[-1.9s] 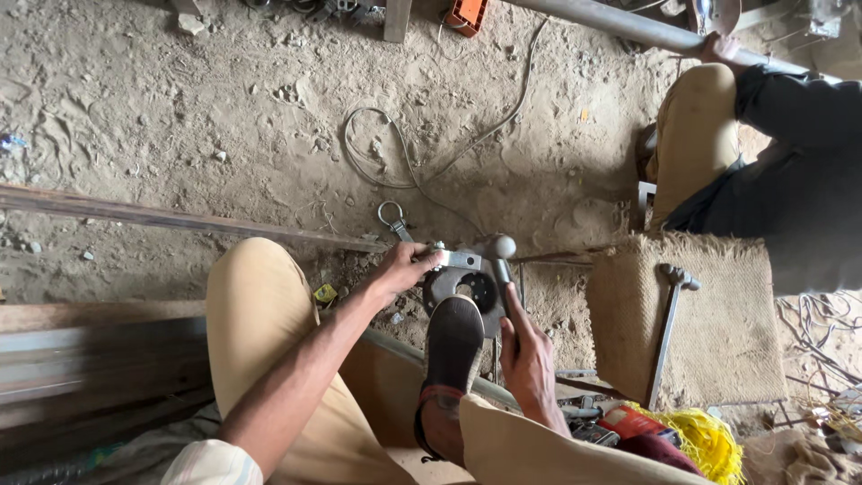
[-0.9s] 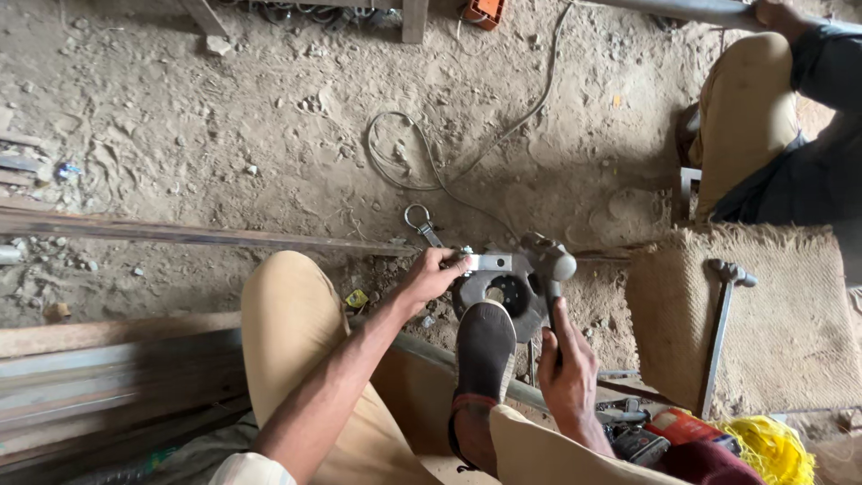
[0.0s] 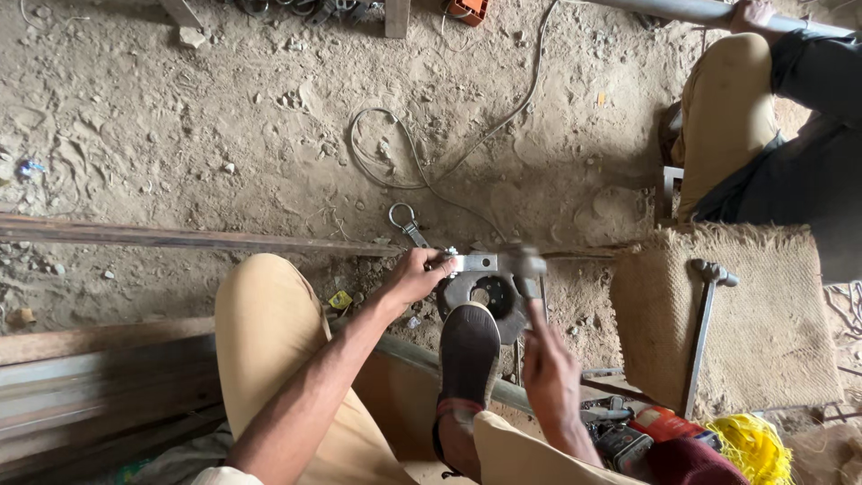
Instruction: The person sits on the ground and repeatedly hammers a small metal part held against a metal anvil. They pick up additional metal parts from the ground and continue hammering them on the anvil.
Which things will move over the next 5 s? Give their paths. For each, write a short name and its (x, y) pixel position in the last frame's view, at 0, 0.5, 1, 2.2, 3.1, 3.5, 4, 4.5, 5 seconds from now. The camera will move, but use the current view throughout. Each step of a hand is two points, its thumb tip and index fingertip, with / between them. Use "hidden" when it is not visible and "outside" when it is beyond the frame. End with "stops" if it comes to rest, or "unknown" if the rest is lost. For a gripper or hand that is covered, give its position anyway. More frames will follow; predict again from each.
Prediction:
ball-peen hammer with wooden handle: (532, 290) (514, 294) (504, 290) (514, 278) (532, 305) (524, 317) (526, 310) (542, 313) (554, 290)
silver ring clamp with flat tab: (461, 261) (458, 263) (460, 256) (446, 253) (393, 252) (406, 269) (402, 275) outside hidden
left hand: (456, 264)/(452, 270) (456, 264)/(452, 270) (457, 263)/(451, 268) (437, 251)/(433, 264) (398, 256)/(391, 257) (407, 270)/(388, 259) (401, 281)/(389, 267) outside (413, 179)/(411, 175)
right hand: (531, 335)/(538, 301) (523, 342)/(527, 305) (516, 338)/(516, 302) (520, 325)/(525, 288) (532, 346)/(540, 309) (529, 361)/(534, 328) (524, 333)/(531, 306) (544, 307)/(552, 283) (548, 319)/(560, 296)

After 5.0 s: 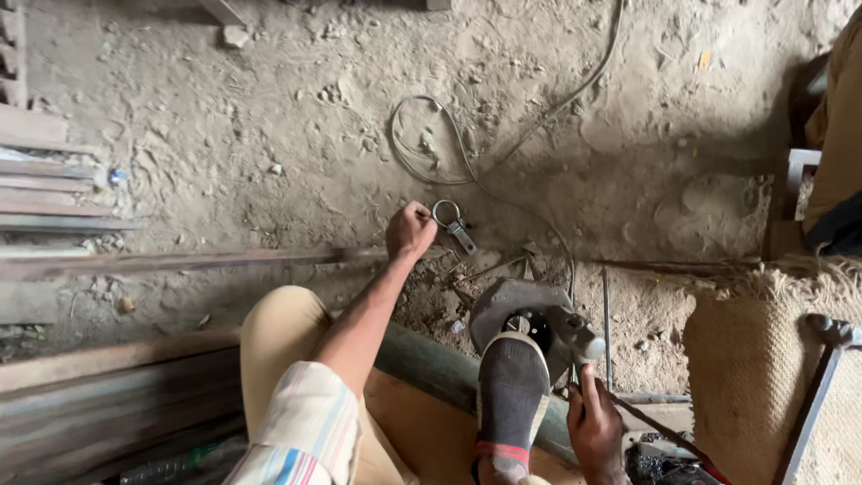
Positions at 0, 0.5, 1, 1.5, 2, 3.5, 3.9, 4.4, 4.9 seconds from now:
ball-peen hammer with wooden handle: (583, 360) (572, 380) (567, 391) (579, 388) (575, 398) outside outside (567, 472) (523, 464)
silver ring clamp with flat tab: (454, 226) (438, 248) (433, 263) (437, 262) (441, 262) (660, 370) (586, 400) (492, 356) (478, 358)
left hand: (427, 224)/(425, 219) (431, 242)/(439, 223) (413, 249)/(419, 235) (424, 254)/(413, 243) (427, 252)/(435, 239) (649, 374)/(624, 351) (567, 412)/(548, 387) (468, 376)/(459, 363) (450, 381)/(437, 360)
right hand: (575, 394)/(589, 368) (576, 407)/(578, 374) (572, 420)/(572, 386) (577, 417)/(584, 378) (576, 427)/(585, 388) (671, 469)/(701, 437) (643, 466)/(673, 431) outside/(583, 481) outside/(539, 479)

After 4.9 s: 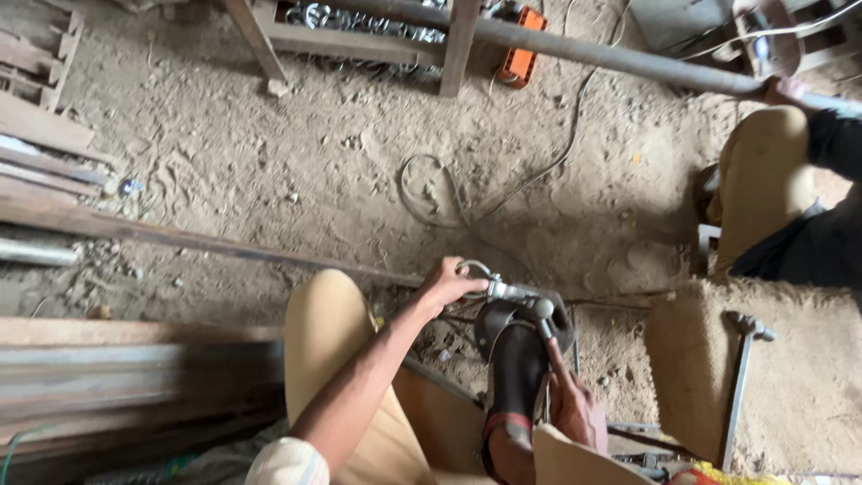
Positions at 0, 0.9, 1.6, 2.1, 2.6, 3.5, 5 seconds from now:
ball-peen hammer with wooden handle: (545, 330) (543, 329) (571, 338) (550, 318) (555, 316) (543, 311) (538, 320)
left hand: (484, 286)/(471, 276) (491, 280)/(494, 290) (491, 278)/(484, 295) (485, 276)/(484, 287) stops
right hand: (550, 376)/(557, 338) (549, 377)/(553, 340) (563, 375)/(574, 344) (557, 370)/(560, 328) (559, 369)/(568, 333) (551, 362)/(557, 324) (545, 372)/(547, 338)

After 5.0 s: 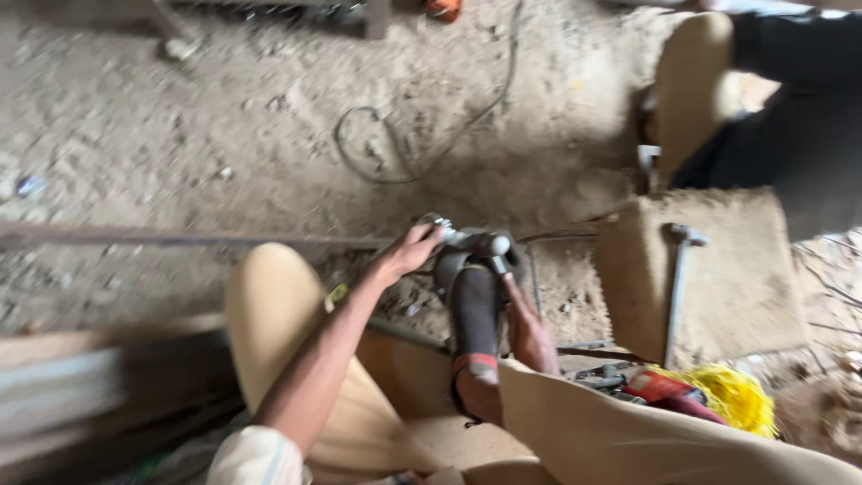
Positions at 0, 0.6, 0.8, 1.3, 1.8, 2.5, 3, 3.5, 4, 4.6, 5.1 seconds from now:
ball-peen hammer with wooden handle: (500, 264) (503, 281) (511, 287) (513, 292) (511, 293) (505, 284) (504, 295) (500, 302) (504, 302) (511, 278) (493, 258)
silver ring clamp with flat tab: (446, 233) (441, 238) (445, 239) (446, 242) (447, 240) (447, 241) (446, 242) (445, 248) (449, 251) (455, 239) (440, 237)
left hand: (442, 230)/(444, 239) (445, 242)/(443, 239) (446, 243)/(442, 239) (448, 247)/(442, 243) (448, 246)/(438, 239) (449, 247)/(440, 242) (446, 246)/(434, 246) (441, 237)/(432, 241) (440, 241)/(434, 247) (447, 231)/(442, 237) (432, 227)/(432, 236)
right hand: (511, 313)/(510, 280) (516, 318)/(516, 288) (521, 323)/(521, 294) (522, 326)/(525, 300) (532, 335)/(523, 298) (514, 330)/(517, 287) (505, 328)/(509, 296) (506, 333)/(507, 305) (512, 334)/(514, 306) (523, 318)/(523, 284) (506, 294)/(504, 258)

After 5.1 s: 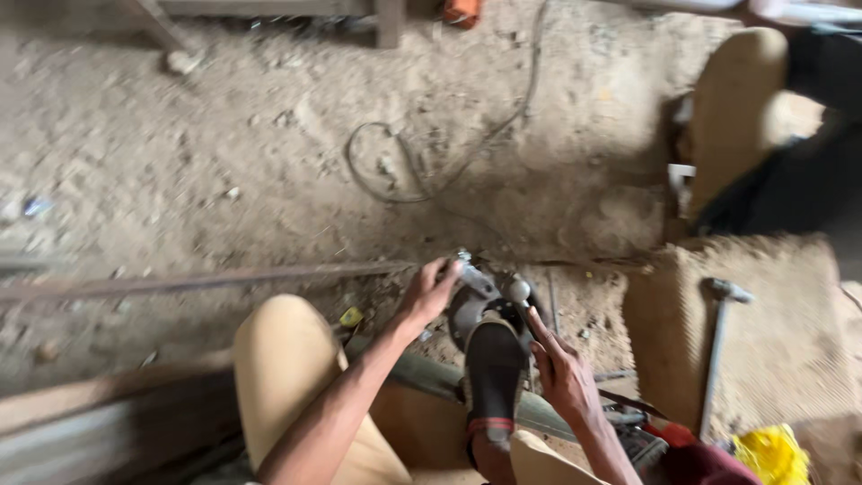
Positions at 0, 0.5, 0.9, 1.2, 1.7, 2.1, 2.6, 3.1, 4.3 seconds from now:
ball-peen hammer with wooden handle: (525, 306) (553, 318) (556, 312) (580, 319) (550, 311) (524, 302) (513, 308) (512, 299) (510, 322)
silver ring clamp with flat tab: (467, 272) (476, 269) (484, 277) (473, 266) (466, 260) (462, 264) (458, 263) (463, 263) (459, 269)
left hand: (460, 263)/(459, 268) (469, 265)/(469, 277) (477, 268)/(468, 267) (466, 261)/(461, 270) (460, 257)/(461, 265) (456, 260)/(454, 267) (453, 259)/(447, 261) (457, 260)/(444, 259) (449, 258)/(446, 264)
right hand: (537, 345)/(538, 308) (554, 353)/(556, 317) (559, 345)/(563, 306) (569, 346)/(578, 313) (553, 343)/(558, 312) (536, 342)/(538, 305) (528, 345)/(529, 309) (525, 345)/(522, 305) (518, 354)/(520, 325)

